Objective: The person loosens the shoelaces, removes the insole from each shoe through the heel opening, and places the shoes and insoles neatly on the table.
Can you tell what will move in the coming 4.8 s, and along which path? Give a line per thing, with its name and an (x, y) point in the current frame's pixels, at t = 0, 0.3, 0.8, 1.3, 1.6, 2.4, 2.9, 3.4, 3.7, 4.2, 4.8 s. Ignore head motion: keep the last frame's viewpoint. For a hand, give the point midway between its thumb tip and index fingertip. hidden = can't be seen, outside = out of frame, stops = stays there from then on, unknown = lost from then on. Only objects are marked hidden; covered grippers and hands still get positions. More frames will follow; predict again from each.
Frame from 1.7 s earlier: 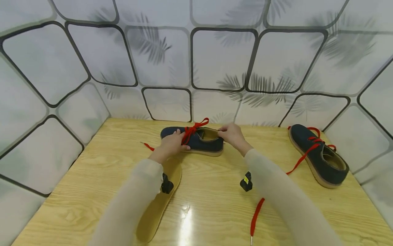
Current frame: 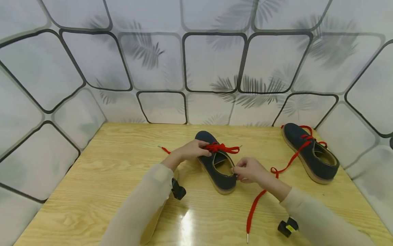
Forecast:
navy shoe with red laces: (216, 162) (215, 162) (216, 168) (217, 176) (217, 178) (217, 178) (216, 180) (216, 186) stops
red shoelace: (216, 148) (216, 149) (218, 155) (219, 164) (219, 166) (219, 166) (218, 168) (218, 174) stops
left hand: (210, 149) (213, 151) (215, 155) (216, 165) (216, 167) (216, 167) (216, 169) (216, 176) (216, 177) (216, 176) (203, 169)
right hand: (233, 169) (232, 172) (229, 181) (227, 191) (228, 188) (229, 186) (227, 186) (228, 194) (228, 195) (229, 194) (237, 194)

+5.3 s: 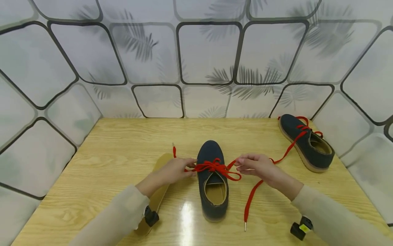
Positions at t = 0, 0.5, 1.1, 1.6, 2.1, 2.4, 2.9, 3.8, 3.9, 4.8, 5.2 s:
left hand: (197, 168) (195, 167) (192, 162) (189, 164) (189, 168) (183, 169) (173, 169) (133, 167) (128, 168) (124, 164) (155, 168)
right hand: (236, 161) (225, 164) (232, 165) (239, 164) (243, 171) (248, 170) (260, 166) (288, 159) (290, 159) (296, 151) (275, 151)

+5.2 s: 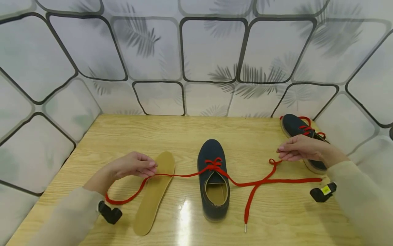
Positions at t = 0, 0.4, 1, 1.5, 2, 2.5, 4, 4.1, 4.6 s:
red shoelace: (213, 167) (213, 167) (213, 167) (215, 167) (214, 164) (213, 162) (212, 158) (211, 156) (210, 152)
left hand: (156, 166) (182, 180) (204, 167) (211, 169) (208, 167) (207, 167) (193, 154) (191, 151) (174, 141)
right hand: (278, 151) (250, 158) (225, 163) (217, 168) (221, 167) (220, 166) (234, 146) (236, 143) (253, 137)

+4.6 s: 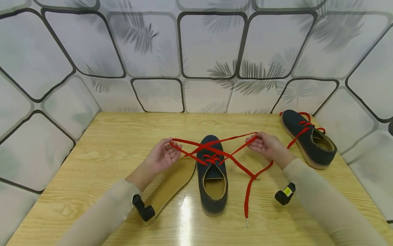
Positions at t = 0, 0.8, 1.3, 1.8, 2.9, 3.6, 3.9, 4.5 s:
red shoelace: (210, 150) (212, 161) stops
left hand: (173, 140) (162, 138) (134, 121) (137, 129) (166, 142) (184, 150) (192, 161) (204, 174)
right hand: (253, 134) (274, 131) (287, 128) (292, 131) (268, 139) (241, 151) (231, 159) (221, 171)

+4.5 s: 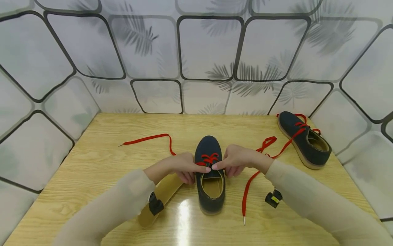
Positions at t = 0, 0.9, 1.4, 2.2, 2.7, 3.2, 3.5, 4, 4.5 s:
tan insole: (165, 191) (165, 191) (165, 191) (165, 191) (165, 191) (166, 188) (162, 189) (145, 190) (126, 190)
left hand: (202, 173) (198, 173) (193, 168) (200, 171) (192, 166) (190, 165) (184, 166) (166, 164) (144, 162)

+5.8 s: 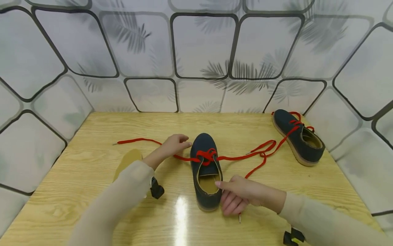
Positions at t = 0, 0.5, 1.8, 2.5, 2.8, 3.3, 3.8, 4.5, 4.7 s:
navy shoe with red laces: (206, 171) (207, 171) (200, 170) (205, 166) (207, 164) (211, 163) stops
red shoelace: (206, 156) (206, 156) (196, 158) (202, 156) (204, 155) (209, 156) stops
left hand: (190, 140) (203, 132) (181, 137) (172, 145) (171, 152) (175, 160) (175, 157) (177, 160) (177, 160)
right hand: (218, 193) (214, 199) (219, 190) (238, 172) (243, 163) (246, 156) (247, 155) (247, 155) (247, 151)

